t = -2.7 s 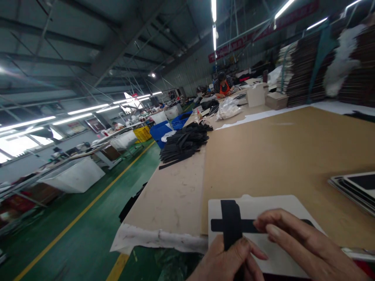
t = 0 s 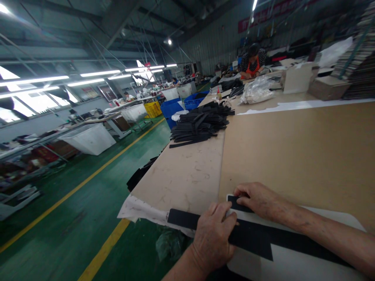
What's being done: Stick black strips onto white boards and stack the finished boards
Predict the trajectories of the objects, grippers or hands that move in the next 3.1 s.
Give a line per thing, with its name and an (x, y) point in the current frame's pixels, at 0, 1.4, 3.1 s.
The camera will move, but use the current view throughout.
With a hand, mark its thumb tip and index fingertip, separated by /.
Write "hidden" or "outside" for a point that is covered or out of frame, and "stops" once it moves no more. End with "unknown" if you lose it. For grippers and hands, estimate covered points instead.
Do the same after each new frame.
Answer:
bunch of black strips: (220, 230) (205, 223) (206, 212)
left hand: (232, 231)/(237, 217) (220, 223)/(231, 212) (216, 218)/(233, 204)
right hand: (241, 200)/(236, 203) (341, 214)/(336, 214) outside/(370, 227)

